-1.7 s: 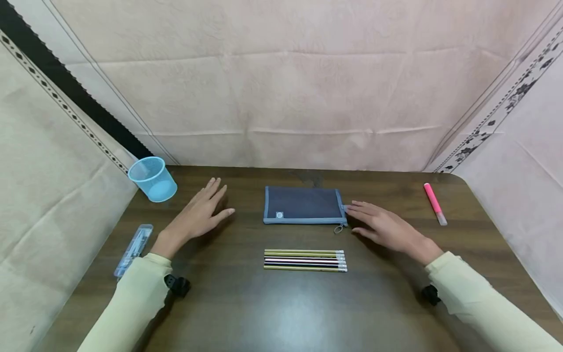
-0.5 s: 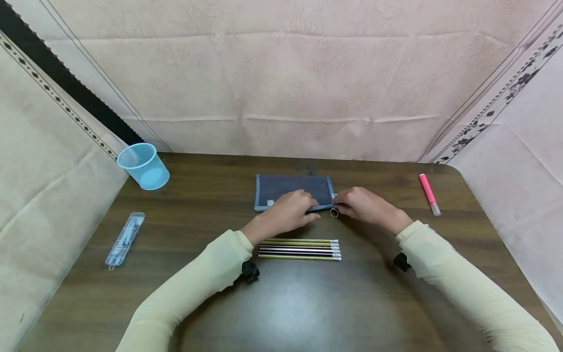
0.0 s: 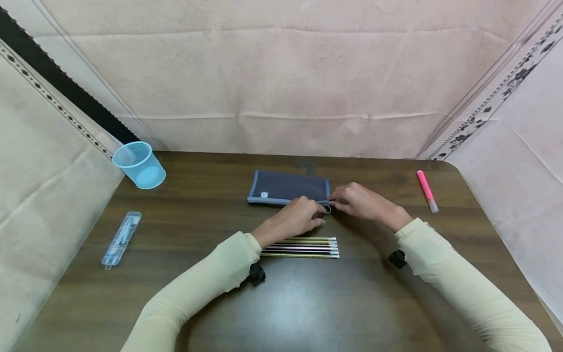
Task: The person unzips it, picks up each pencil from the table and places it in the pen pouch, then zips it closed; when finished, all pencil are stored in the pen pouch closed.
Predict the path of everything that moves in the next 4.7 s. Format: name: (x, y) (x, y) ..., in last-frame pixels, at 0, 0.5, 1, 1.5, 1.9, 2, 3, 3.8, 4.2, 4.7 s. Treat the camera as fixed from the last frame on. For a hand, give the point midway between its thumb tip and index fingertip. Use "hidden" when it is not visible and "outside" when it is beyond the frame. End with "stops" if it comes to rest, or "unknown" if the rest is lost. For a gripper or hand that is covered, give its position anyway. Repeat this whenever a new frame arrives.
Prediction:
blue mesh pen pouch: (289, 190) (290, 191) (288, 191) (288, 192) (295, 189) (296, 189) (309, 188) (307, 193) (303, 197) (302, 195)
left hand: (324, 218) (323, 215) (319, 199) (307, 203) (295, 201) (293, 200) (256, 201) (294, 206) (287, 202) (288, 199)
right hand: (327, 204) (329, 205) (327, 204) (327, 205) (333, 204) (334, 204) (350, 206) (348, 204) (335, 209) (301, 239)

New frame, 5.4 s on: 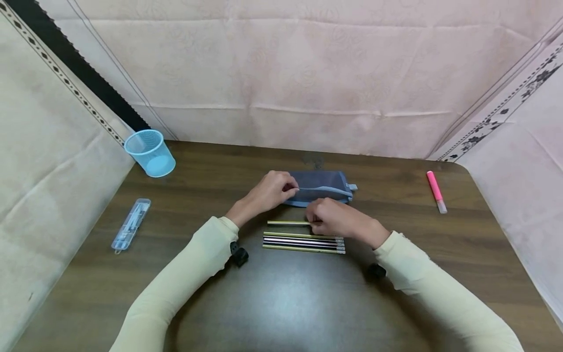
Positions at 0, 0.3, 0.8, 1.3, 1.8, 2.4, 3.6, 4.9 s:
yellow striped pencil: (305, 223) (316, 224) (322, 227) (311, 201) (311, 190) hidden hidden hidden
yellow striped pencil: (303, 235) (303, 235) (303, 235) (303, 235) (303, 235) (303, 235) (303, 235) (308, 221)
right hand: (313, 226) (321, 227) (317, 226) (312, 198) (310, 187) (307, 194) (302, 234) (305, 217)

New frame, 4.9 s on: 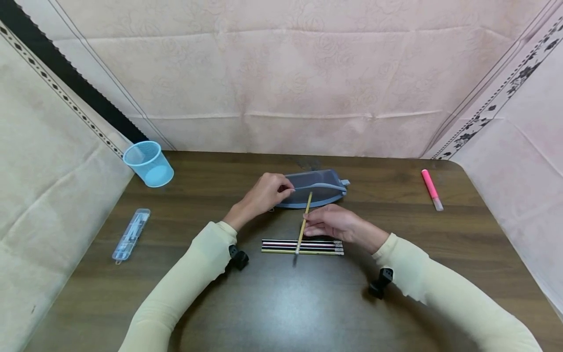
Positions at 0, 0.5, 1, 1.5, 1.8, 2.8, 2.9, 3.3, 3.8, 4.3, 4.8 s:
yellow striped pencil: (304, 223) (304, 199) (304, 193) hidden hidden hidden hidden hidden hidden hidden hidden
dark striped pencil: (303, 242) (303, 242) (303, 242) (303, 242) (303, 242) (299, 238) (299, 236) (300, 235) (298, 236) (294, 237) (291, 220)
right hand: (301, 220) (306, 195) (304, 191) (303, 192) (298, 199) (299, 238) (299, 237) (302, 236) (297, 238) (293, 236) (294, 216)

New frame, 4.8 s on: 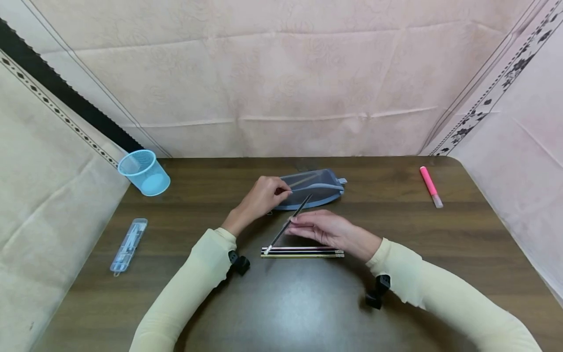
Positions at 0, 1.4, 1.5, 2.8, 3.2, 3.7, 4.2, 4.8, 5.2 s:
pink striped pencil: (302, 248) (302, 248) (302, 248) (300, 246) (300, 241) (299, 234) (300, 241) (304, 201) (304, 196)
right hand: (292, 220) (299, 194) (297, 197) (301, 248) (302, 244) (303, 238) (298, 236) (303, 201) (302, 193)

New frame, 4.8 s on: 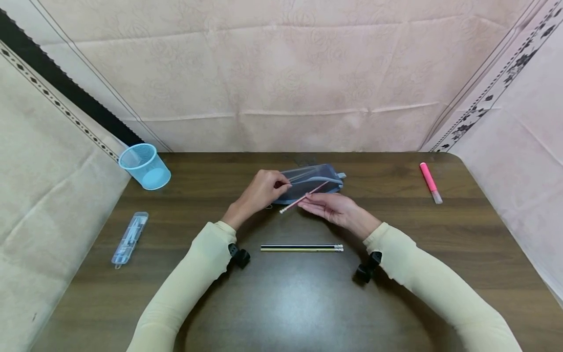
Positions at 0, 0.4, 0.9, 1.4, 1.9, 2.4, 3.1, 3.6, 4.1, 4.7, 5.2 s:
blue striped pencil: (302, 246) (302, 246) (302, 246) (302, 246) (302, 246) (299, 246) (297, 237) (299, 222) (301, 213) (301, 189) hidden
right hand: (303, 196) (303, 188) (301, 189) (289, 219) (301, 246) (299, 248) (300, 239) (297, 224) (300, 211) (303, 186) (302, 186)

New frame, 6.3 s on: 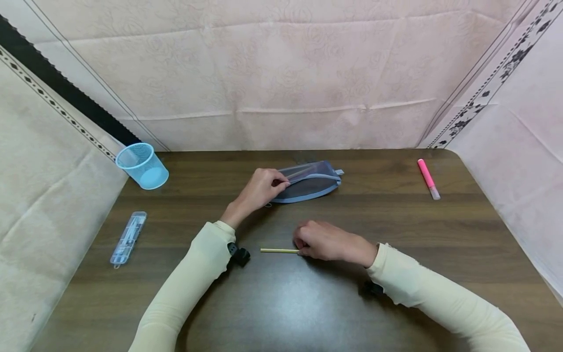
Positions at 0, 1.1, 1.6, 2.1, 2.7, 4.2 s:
yellow striped pencil: (300, 251) (301, 220) (297, 213) (301, 190) hidden hidden
left hand: (287, 184) (287, 184) (287, 183) (287, 183) (289, 185) (268, 199)
right hand: (299, 254) (299, 215) (298, 210) (302, 189) (301, 186) (289, 220)

